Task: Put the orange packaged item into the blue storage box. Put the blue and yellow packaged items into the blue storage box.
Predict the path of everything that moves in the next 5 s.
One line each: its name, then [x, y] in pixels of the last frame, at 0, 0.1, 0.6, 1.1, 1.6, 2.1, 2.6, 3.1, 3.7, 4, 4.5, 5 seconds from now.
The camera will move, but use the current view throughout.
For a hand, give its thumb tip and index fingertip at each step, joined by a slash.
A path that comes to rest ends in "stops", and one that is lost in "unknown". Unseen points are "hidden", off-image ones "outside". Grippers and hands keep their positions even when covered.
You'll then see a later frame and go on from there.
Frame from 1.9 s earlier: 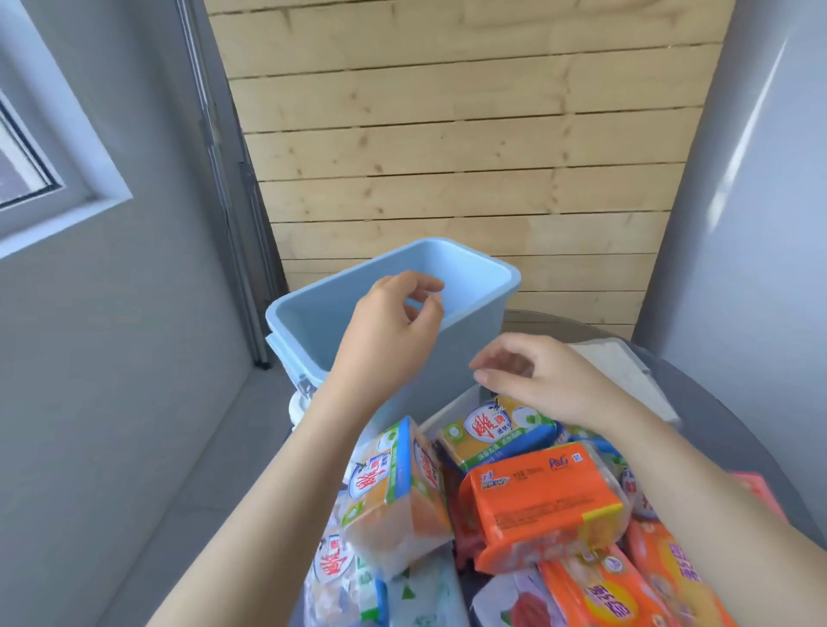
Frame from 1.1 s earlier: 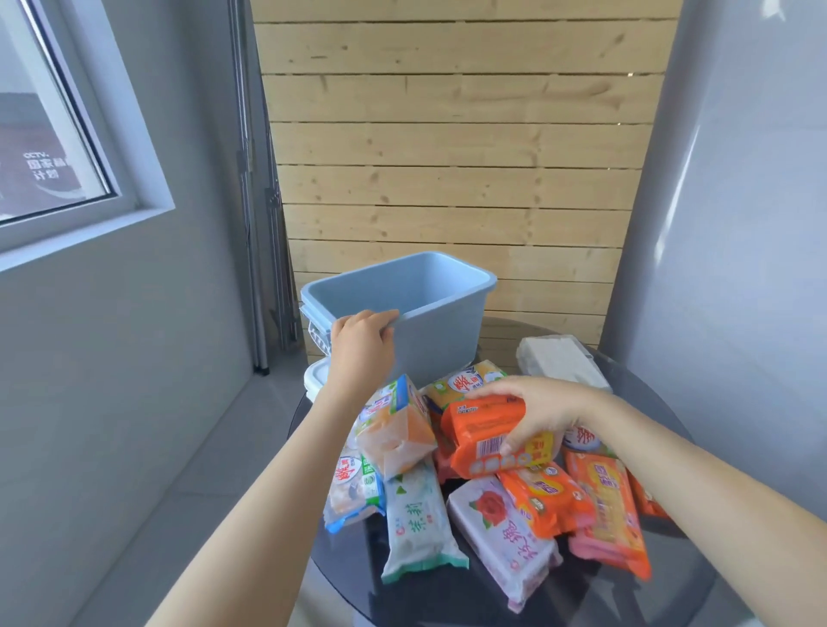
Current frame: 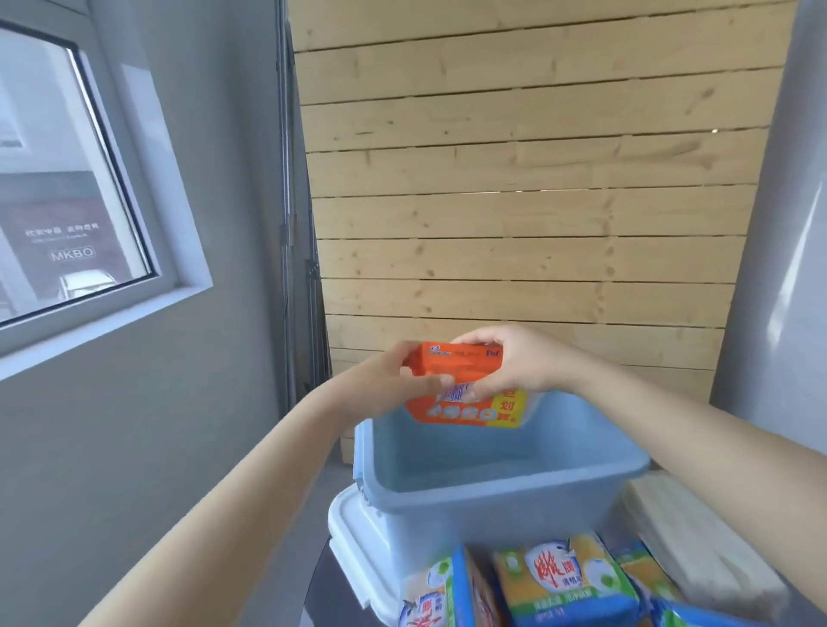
large orange soap multipack: [468, 385] [471, 410] [471, 456] [460, 472] [430, 469] [423, 467] [426, 475] stops
blue and yellow soap pack: [563, 582] [563, 582] [563, 582] [563, 582] [563, 582] [563, 582] [563, 582] [584, 583] [600, 580] [608, 588] [550, 393] [456, 414]
blue and yellow soap pack: [704, 617] [704, 617] [704, 617] [704, 617] [704, 617] [704, 617] [704, 617] [704, 617] outside outside [700, 425] [559, 392]
left hand: [455, 379]/[444, 351] [457, 414]/[446, 375] [458, 463]/[450, 446] [442, 455]/[436, 446] [433, 428]/[425, 440] [439, 440]/[423, 453] [514, 460]/[540, 473] outside/[529, 567] [618, 625]/[563, 559] [635, 622]/[571, 556] [578, 410]/[521, 353] [472, 436]/[449, 400]
right hand: [462, 400]/[445, 352] [464, 421]/[446, 378] [507, 465]/[488, 428] [497, 478]/[481, 439] [483, 451]/[463, 461] [463, 404]/[455, 422] [556, 474]/[549, 476] [580, 566]/[589, 555] outside/[688, 605] outside/[704, 601] [689, 387]/[670, 399] [532, 360]/[531, 367]

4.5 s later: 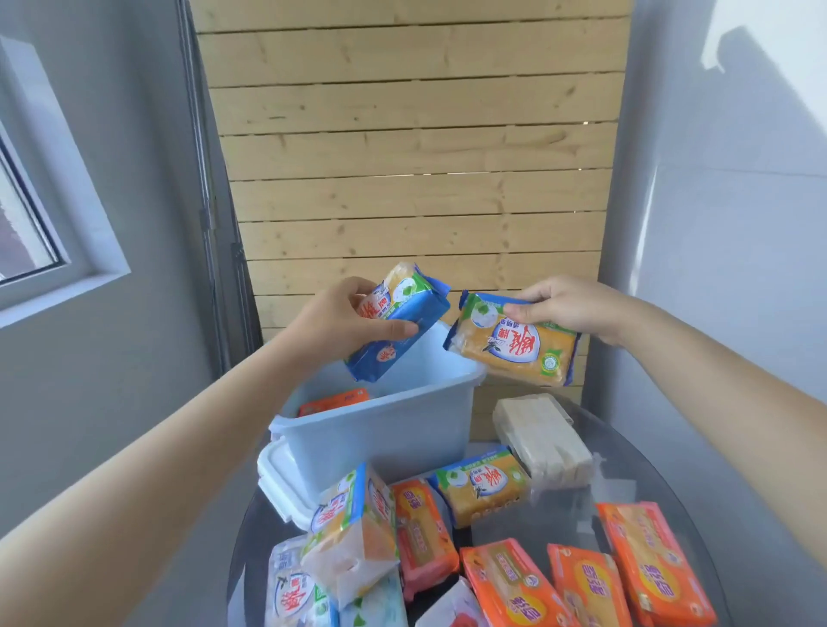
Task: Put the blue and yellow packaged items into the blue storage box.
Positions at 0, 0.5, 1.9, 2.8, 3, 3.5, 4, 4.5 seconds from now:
blue and yellow soap pack: [398, 321] [358, 360] [332, 386] stops
blue and yellow soap pack: [513, 340] [436, 333] [365, 364] [389, 359] [393, 341] [418, 374] [419, 394] [414, 389]
left hand: [417, 331]/[390, 298] [372, 375]/[356, 350] [340, 349]/[341, 353] [386, 376]/[382, 337] [396, 358]/[391, 327] [418, 390]/[405, 371] [413, 408]/[399, 397] [421, 355]/[417, 363]
right hand: [498, 312]/[494, 324] [413, 309]/[416, 316] [374, 348]/[372, 351] [396, 331]/[394, 346] [404, 307]/[406, 314] [440, 356]/[429, 337] [440, 360]/[427, 344] [437, 346]/[430, 334]

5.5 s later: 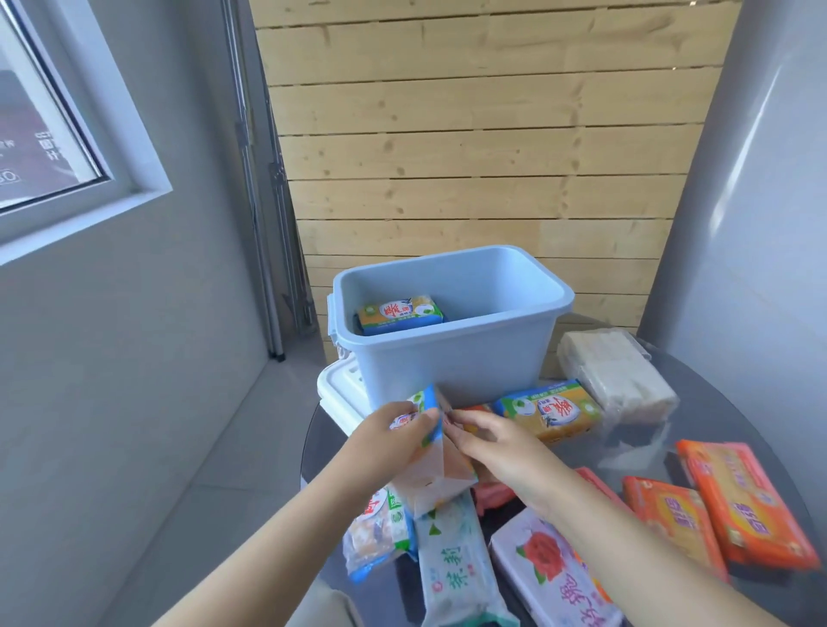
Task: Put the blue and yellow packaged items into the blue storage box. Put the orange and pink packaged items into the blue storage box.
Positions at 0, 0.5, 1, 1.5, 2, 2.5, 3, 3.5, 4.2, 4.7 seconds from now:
yellow soap twin pack in clear wrap: [429, 452] [515, 357] [500, 259] [486, 283] [484, 313] [484, 312] [478, 305] [473, 297] stops
blue and yellow soap pack: [549, 410] [549, 410] [549, 410] [549, 410] [549, 410] [549, 410] [549, 410] [554, 409] [526, 388] [497, 421]
orange soap pack: [597, 489] [597, 489] [597, 489] [597, 489] [597, 489] [597, 489] [597, 489] [597, 489] [615, 527] [665, 481]
left hand: [437, 408]/[427, 406] [530, 371]/[526, 284] [490, 254]/[514, 159] [480, 294]/[479, 264] [483, 321]/[468, 282] [487, 302]/[476, 289] [524, 282]/[543, 284] [573, 428]/[544, 397] [540, 421]/[519, 368] [503, 462]/[492, 389]
right hand: [438, 426]/[437, 412] [571, 355]/[554, 304] [532, 243]/[508, 199] [496, 282]/[493, 242] [500, 317]/[496, 277] [489, 309]/[481, 285] [562, 289]/[548, 290] [582, 409]/[571, 396] [587, 501]/[583, 473] [633, 464]/[607, 421]

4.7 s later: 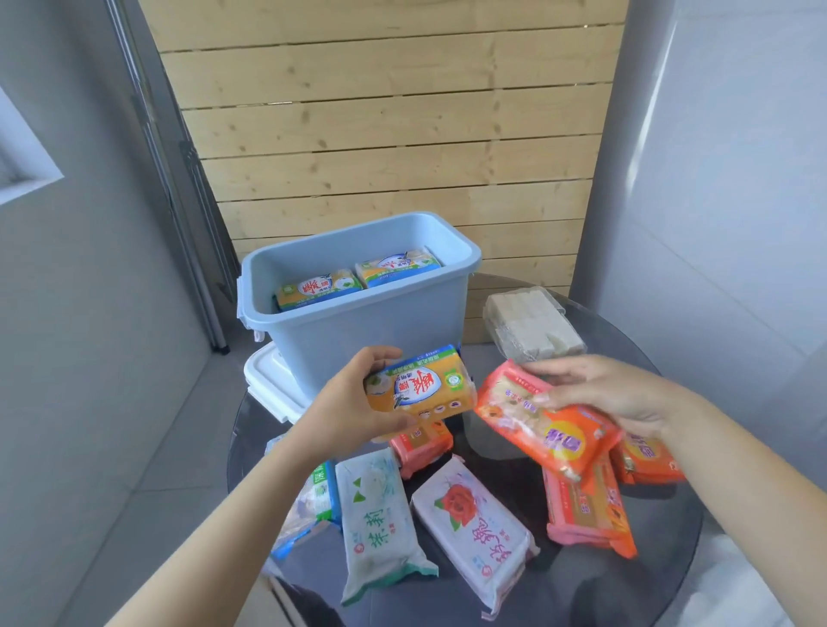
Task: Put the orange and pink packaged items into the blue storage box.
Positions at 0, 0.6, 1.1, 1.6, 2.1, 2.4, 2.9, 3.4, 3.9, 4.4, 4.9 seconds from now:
blue and yellow soap pack: [420, 387] [426, 428] [422, 432] [426, 375] [375, 289] hidden hidden hidden hidden hidden hidden
orange soap pack: [548, 420] [435, 393] [415, 388] [414, 323] [360, 240] [352, 293] [350, 313] [331, 315] [317, 316] [317, 311] hidden
left hand: [418, 424]/[405, 355] [411, 435]/[394, 339] [391, 388]/[381, 354] [371, 326]/[374, 299] [325, 249]/[339, 242] [337, 290]/[344, 297] [342, 270]/[338, 307] [305, 236]/[315, 265] [299, 238]/[321, 258] [310, 237]/[311, 264] [400, 363]/[416, 365]
right hand: [535, 410]/[513, 374] [426, 369]/[414, 362] [437, 375]/[438, 380] [448, 315]/[433, 306] [380, 231]/[382, 241] [373, 288]/[360, 300] [376, 309]/[369, 289] [351, 295]/[350, 309] [326, 287]/[315, 306] [358, 246]/[355, 271] [460, 359]/[446, 364]

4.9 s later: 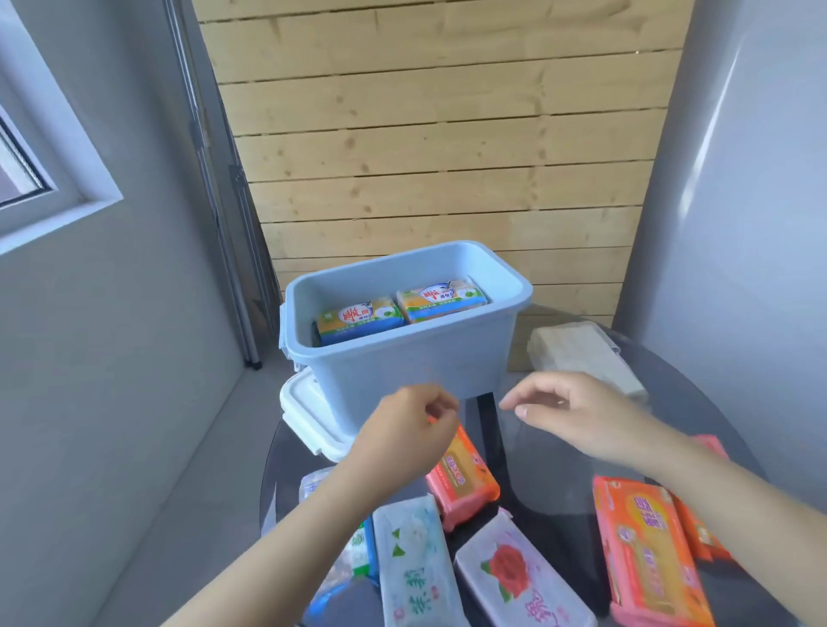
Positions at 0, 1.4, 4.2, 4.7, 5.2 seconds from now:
orange and pink soap pack: [650, 552] [648, 490] [440, 293] [444, 301] [449, 308]
orange soap pack: [704, 511] [704, 511] [425, 252] [428, 270] [431, 286]
left hand: [448, 407]/[465, 410] [620, 452]/[600, 416] unknown
right hand: [515, 408]/[500, 413] [630, 467]/[619, 404] [453, 253]/[442, 266] unknown

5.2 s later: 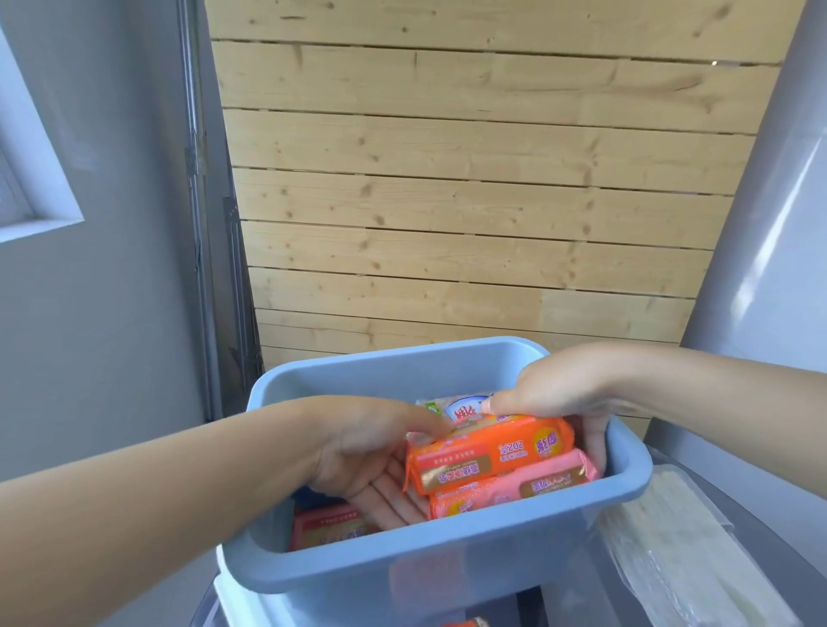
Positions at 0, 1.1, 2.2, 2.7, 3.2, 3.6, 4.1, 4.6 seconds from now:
orange soap pack: [491, 451] [500, 484] hidden hidden hidden hidden hidden hidden
left hand: [455, 432]/[447, 502] [459, 464]/[433, 491] [465, 439]/[525, 489] outside outside outside outside outside
right hand: [481, 412]/[521, 450] [505, 430]/[507, 458] [564, 431]/[511, 454] outside outside outside outside outside

